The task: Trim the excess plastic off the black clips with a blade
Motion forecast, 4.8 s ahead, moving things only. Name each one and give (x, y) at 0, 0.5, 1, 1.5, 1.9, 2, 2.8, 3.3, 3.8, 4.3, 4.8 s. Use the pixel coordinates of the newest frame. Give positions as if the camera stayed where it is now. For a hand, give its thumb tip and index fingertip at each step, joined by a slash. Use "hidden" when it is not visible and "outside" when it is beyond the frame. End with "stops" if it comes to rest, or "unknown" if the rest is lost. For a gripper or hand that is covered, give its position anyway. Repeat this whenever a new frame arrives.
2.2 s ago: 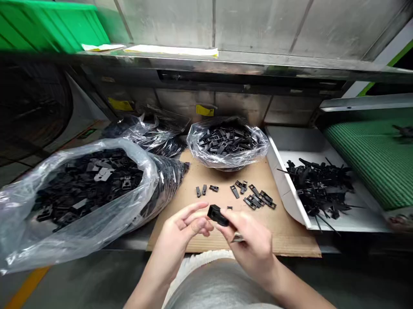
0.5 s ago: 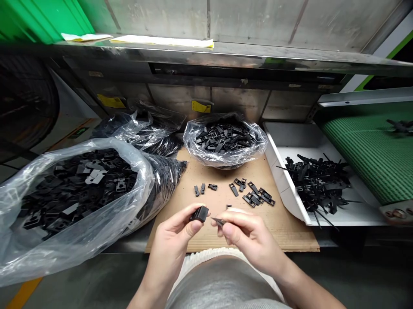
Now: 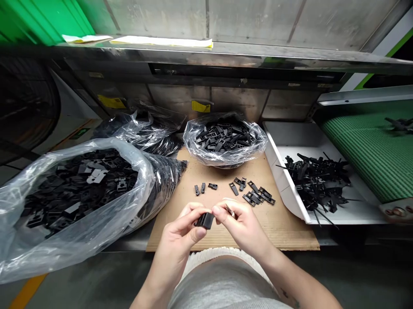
utility knife: (230, 211) (253, 227) (260, 213) (247, 216) (248, 219) (248, 220) (260, 204) (246, 208) (236, 233) (248, 217) (248, 219)
black plastic clip: (229, 207) (229, 207) (239, 214) (219, 208) (225, 206) (224, 207) (226, 212) (232, 214) (227, 204) (228, 201) (226, 206)
left hand: (209, 227)/(211, 216) (200, 205)/(199, 203) (234, 220)/(233, 212) (211, 224)/(221, 213) (210, 222)/(220, 212) (211, 223)/(218, 214) (211, 227)/(219, 218) (208, 210)/(211, 198) (224, 206)/(226, 202) (216, 215)/(227, 207) (216, 218)/(225, 212)
right hand: (214, 208)/(214, 225) (242, 208)/(239, 216) (244, 210)/(242, 211) (243, 221)/(230, 208) (242, 223)/(231, 208) (242, 223)/(231, 208) (257, 201)/(245, 192) (229, 203)/(238, 228) (223, 230)/(218, 234) (240, 217)/(229, 211) (238, 221)/(229, 214)

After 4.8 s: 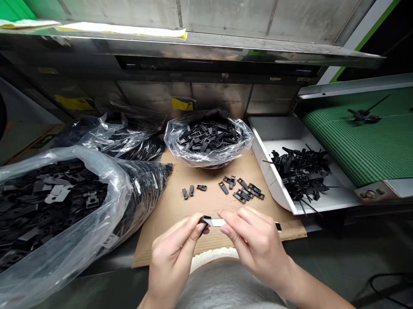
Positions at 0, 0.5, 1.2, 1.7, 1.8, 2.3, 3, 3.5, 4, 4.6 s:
utility knife: (236, 224) (231, 228) (233, 233) (232, 232) (232, 236) (234, 244) (239, 227) (252, 221) (250, 227) (250, 232)
black plastic clip: (204, 223) (199, 229) (202, 239) (205, 241) (205, 241) (206, 241) (205, 232) (204, 132) hidden hidden
black plastic clip: (201, 187) (201, 187) (201, 187) (201, 187) (201, 187) (201, 187) (201, 187) (201, 187) (204, 185) (222, 225)
left hand: (202, 227)/(211, 220) (195, 219)/(202, 241) (200, 230)/(207, 252) (202, 233)/(210, 254) (202, 231)/(211, 249) (202, 233)/(211, 251) (202, 222)/(205, 242) (212, 133)/(211, 134) (211, 185)/(210, 180) (220, 232)/(228, 219)
right hand: (224, 229)/(216, 221) (231, 229)/(221, 231) (233, 236)/(221, 234) (231, 232)/(221, 235) (231, 237)/(221, 242) (229, 226)/(229, 250) (231, 232)/(233, 246) (237, 213)/(244, 222) (240, 224)/(243, 235) (239, 235)/(231, 230)

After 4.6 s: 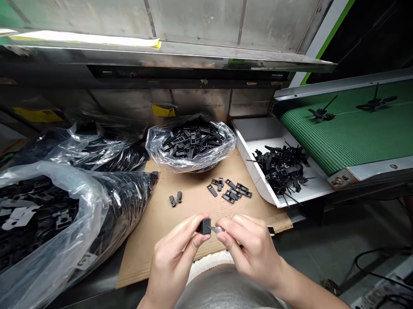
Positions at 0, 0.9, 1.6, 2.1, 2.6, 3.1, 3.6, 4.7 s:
utility knife: (232, 230) (230, 225) (237, 249) (238, 227) (237, 206) (235, 226) (226, 229) (238, 237)
black plastic clip: (205, 227) (208, 227) (204, 214) (207, 230) (199, 223) (201, 228) (201, 232) (206, 234)
left hand: (203, 234)/(210, 220) (204, 236)/(214, 220) (203, 226)/(206, 211) (205, 236)/(213, 221) (198, 225)/(202, 213) (205, 230)/(204, 216) (203, 236)/(209, 225) (206, 239)/(214, 228)
right hand: (221, 235)/(215, 231) (221, 222)/(221, 238) (218, 241)/(228, 260) (223, 229)/(218, 231) (228, 208)/(227, 216) (231, 231)/(219, 226) (220, 232)/(211, 240) (226, 245)/(215, 236)

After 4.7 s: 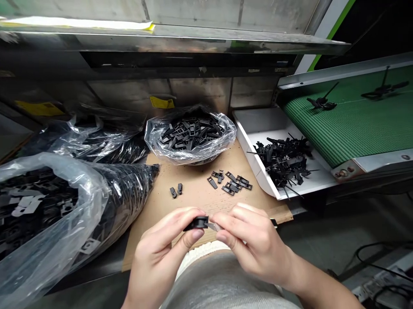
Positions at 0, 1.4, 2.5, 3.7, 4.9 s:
utility knife: (232, 227) (232, 224) (225, 222) (219, 223) (247, 235)
black plastic clip: (198, 223) (209, 229) (210, 232) (210, 235) (214, 236)
left hand: (200, 228)/(207, 218) (197, 232)/(214, 222) (196, 233)/(214, 224) (201, 234)/(216, 225) (201, 236)/(217, 226)
right hand: (219, 235)/(210, 225) (225, 225)/(227, 243) (218, 222)/(221, 241) (218, 226)/(226, 242) (221, 240)/(215, 242)

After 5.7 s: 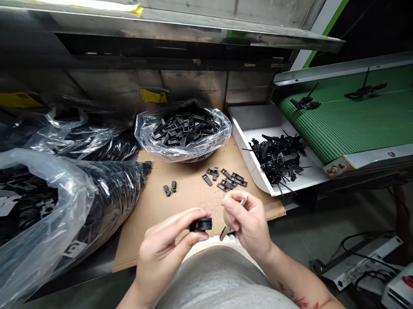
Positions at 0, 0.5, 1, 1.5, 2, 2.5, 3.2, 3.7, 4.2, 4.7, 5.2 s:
utility knife: (234, 218) (237, 213) (235, 211) (233, 224) (231, 229) (233, 228) (233, 243) (230, 243) (223, 225) (220, 229) (225, 240)
black plastic clip: (201, 224) (204, 224) (203, 223) (201, 224) (200, 223) (200, 225) (199, 220) (196, 219) (190, 223) (193, 223) (192, 203)
left hand: (202, 231)/(208, 217) (206, 230)/(213, 217) (202, 227)/(210, 215) (193, 224)/(206, 216) (194, 225)/(204, 216) (196, 225)/(205, 217) (205, 227)/(200, 213) (201, 225)/(199, 212) (196, 224)/(197, 216) (196, 226)/(199, 217) (197, 210)/(199, 202)
right hand: (224, 203)/(224, 217) (216, 207)/(213, 218) (224, 200)/(225, 219) (207, 225)/(204, 225) (207, 226)/(207, 222) (209, 226)/(206, 226) (213, 222)/(210, 222) (216, 218)/(213, 216) (218, 221)/(202, 227) (210, 221)/(200, 238) (214, 225)/(206, 250)

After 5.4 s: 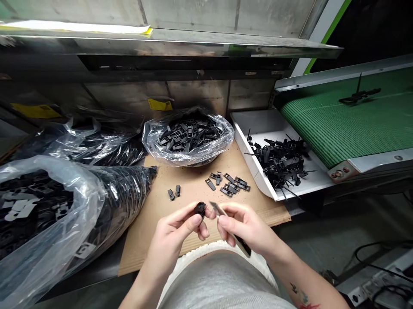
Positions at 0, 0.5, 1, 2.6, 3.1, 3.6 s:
utility knife: (230, 228) (234, 225) (237, 218) hidden hidden (225, 164)
black plastic sprue with clips: (254, 146) (254, 146) (254, 146) (254, 146) (231, 163) (209, 179)
left hand: (203, 215)/(208, 210) (201, 225)/(207, 219) (201, 224)/(206, 217) unknown
right hand: (216, 219)/(210, 223) (212, 214)/(201, 222) (219, 211)/(215, 221) unknown

